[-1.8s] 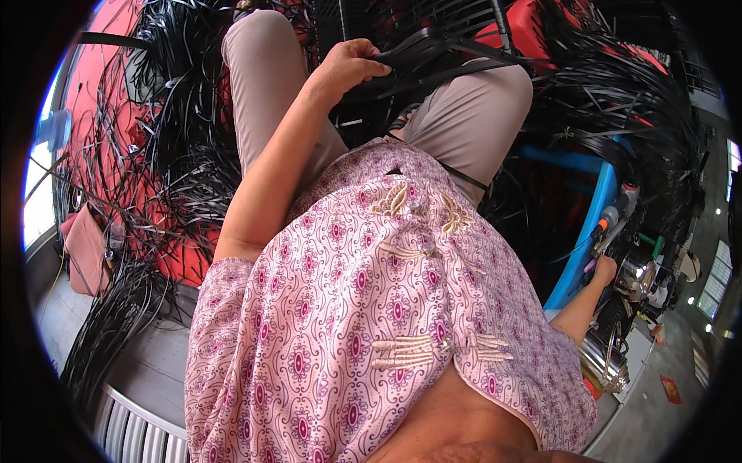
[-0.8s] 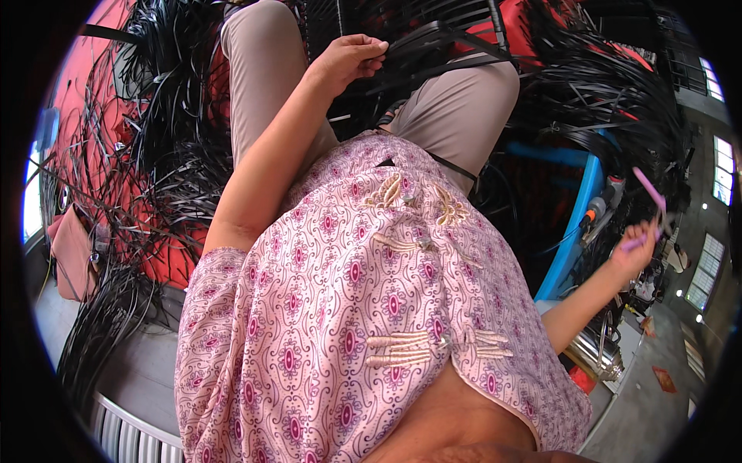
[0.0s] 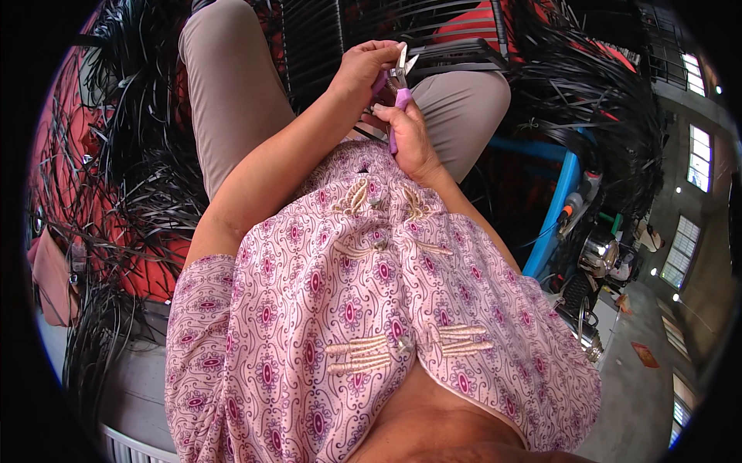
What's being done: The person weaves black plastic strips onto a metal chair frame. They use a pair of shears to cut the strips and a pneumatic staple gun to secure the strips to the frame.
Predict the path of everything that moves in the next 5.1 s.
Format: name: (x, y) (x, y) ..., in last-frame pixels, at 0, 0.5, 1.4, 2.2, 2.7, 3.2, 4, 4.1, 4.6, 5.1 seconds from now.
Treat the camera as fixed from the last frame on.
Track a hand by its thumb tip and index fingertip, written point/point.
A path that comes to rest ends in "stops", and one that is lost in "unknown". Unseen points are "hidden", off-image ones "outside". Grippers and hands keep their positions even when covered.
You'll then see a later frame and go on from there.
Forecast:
black metal chair frame: (400, 29) (400, 26) (412, 34) outside outside outside outside outside outside (390, 18)
pink-handled shears: (394, 97) (402, 107) (410, 102) (582, 220) (569, 229) stops
short black plastic strip: hidden hidden hidden hidden hidden hidden (553, 253) (551, 258) (617, 266) (577, 161)
left hand: (400, 45)/(400, 46) (391, 40)/(393, 40) (396, 49)/(394, 41) (359, 10)/(371, 45) (341, 12)/(354, 41) (311, 2)/(329, 31) (315, 7)/(329, 32) (317, 8)/(331, 31) (323, 33)/(335, 30) (324, 11)/(342, 7)
right hand: (381, 105)/(376, 90) (401, 100)/(387, 101) (407, 81)/(394, 91) (570, 210)/(581, 224) (572, 245)/(571, 247) (559, 253)/(558, 256) (550, 261)/(555, 252) (547, 260)/(551, 252) (638, 273)/(636, 270) (638, 171)/(633, 151)

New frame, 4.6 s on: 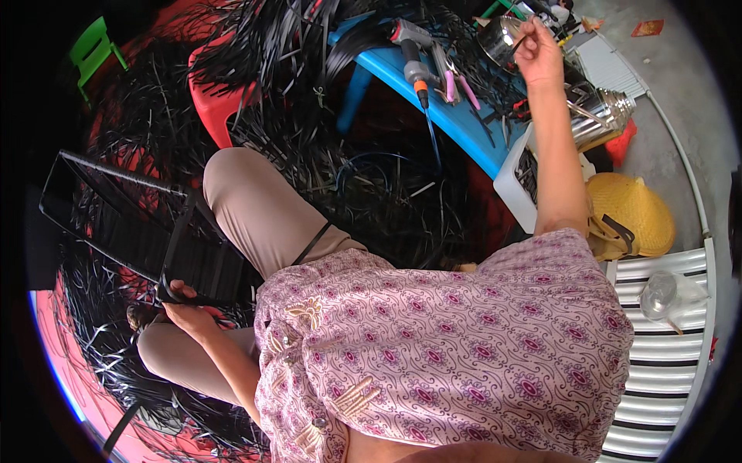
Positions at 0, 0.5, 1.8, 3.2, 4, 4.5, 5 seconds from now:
black metal chair frame: (148, 234) (171, 249) (156, 270) (152, 286) (152, 276) stops
short black plastic strip: (516, 46) (272, 156) (211, 307) (226, 316) hidden hidden hidden
left hand: (178, 291)/(179, 281) (161, 295)/(160, 281) (177, 312)/(184, 309) (176, 316)/(186, 315) (181, 297)/(171, 297) stops
right hand: (536, 21)/(531, 22) (280, 63)/(251, 75) (173, 295)/(182, 296) (188, 310)/(178, 302) (181, 288)/(170, 291) stops

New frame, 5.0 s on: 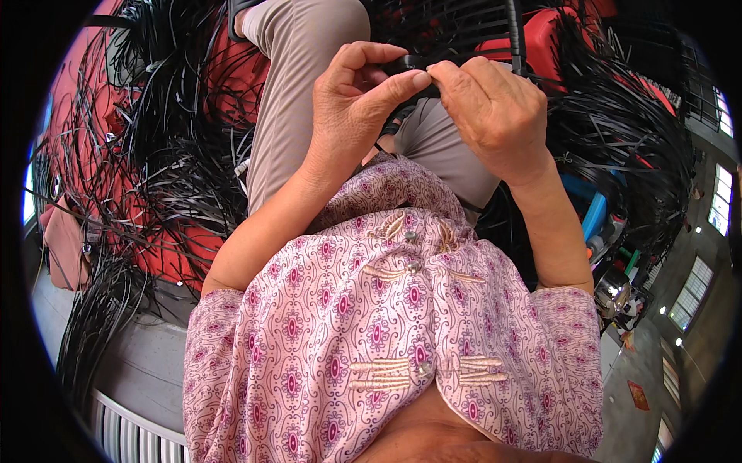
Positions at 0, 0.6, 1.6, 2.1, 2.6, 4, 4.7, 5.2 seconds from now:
black metal chair frame: (452, 35) (450, 31) (449, 33) (458, 40) (464, 46) (470, 58) (464, 57) (465, 67)
short black plastic strip: hidden hidden hidden hidden (457, 140) (428, 141) (419, 173) (416, 167)
left hand: (424, 79)/(404, 57) (426, 80)/(404, 58) (429, 82)/(410, 64) (430, 83)/(411, 66) (421, 87)/(403, 59) (405, 79)/(398, 81) (420, 42)/(414, 55) (430, 36)/(420, 46)
right hand: (452, 83)/(449, 70) (450, 83)/(448, 67) (449, 81)/(461, 84) (442, 90)/(453, 95) (444, 87)/(430, 101) (440, 82)/(417, 95) (437, 101)/(411, 109) (414, 107)/(399, 121)

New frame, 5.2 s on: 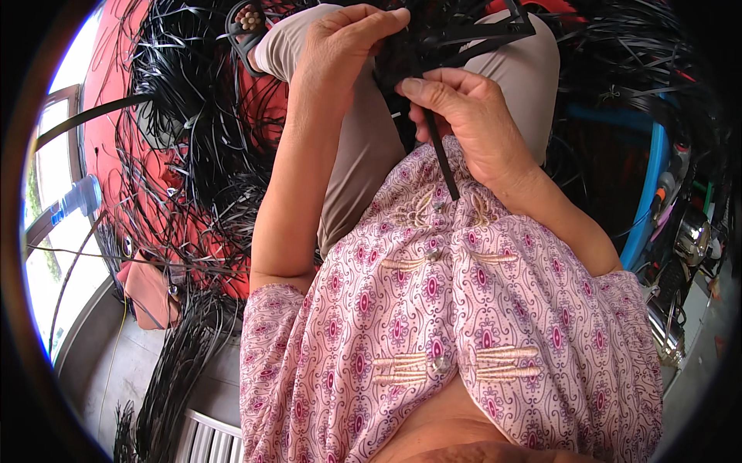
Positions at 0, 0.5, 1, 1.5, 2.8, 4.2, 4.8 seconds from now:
black metal chair frame: (446, 25) (439, 24) (437, 10) (435, 11) outside outside outside
short black plastic strip: (436, 139) (387, 111) (399, 62) (391, 65) outside outside outside
left hand: (397, 12)/(395, 24) (368, 26)/(384, 25) (389, 63)/(378, 47) (385, 66)/(376, 46) (378, 18)/(357, 5) outside outside
right hand: (408, 82)/(402, 100) (380, 84)/(381, 98) (413, 66)/(407, 54) (396, 90)/(389, 70) (387, 5)/(386, 1) unknown

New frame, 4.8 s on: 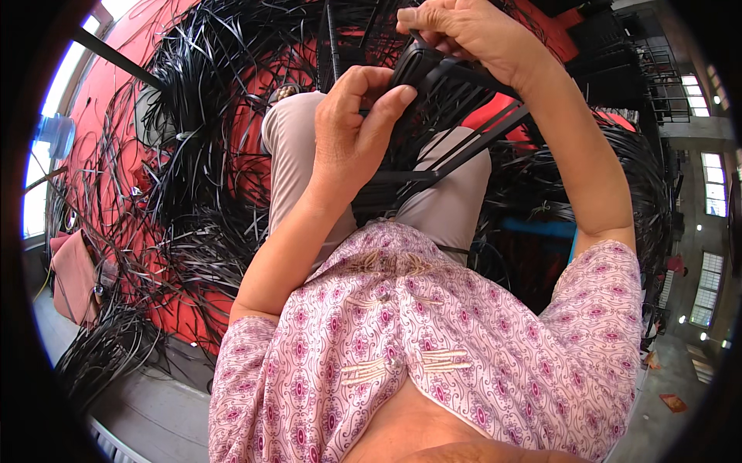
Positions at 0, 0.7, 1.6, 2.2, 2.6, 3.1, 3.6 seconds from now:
black metal chair frame: (423, 98) (421, 107) (410, 93) (429, 103) (433, 104) (428, 105) (414, 68)
short black plastic strip: (413, 44) (408, 64) (335, 44) (393, 47) (405, 49) (409, 49) hidden
gray pneumatic staple gun: (588, 252) (588, 252) (588, 252) (595, 252) (621, 280) (656, 267) (448, 170)
left hand: (407, 94)/(389, 88) (408, 96)/(399, 83) (335, 79)/(341, 63) (384, 85)/(384, 77) (395, 84)/(393, 74) (395, 81)/(390, 73) (391, 82)/(385, 69)
right hand: (403, 18)/(415, 30) (418, 81)/(420, 39) (568, 191)/(588, 189) (587, 255)/(591, 256) (628, 277)/(629, 279) (647, 280)/(653, 269) (409, 212)/(420, 208)

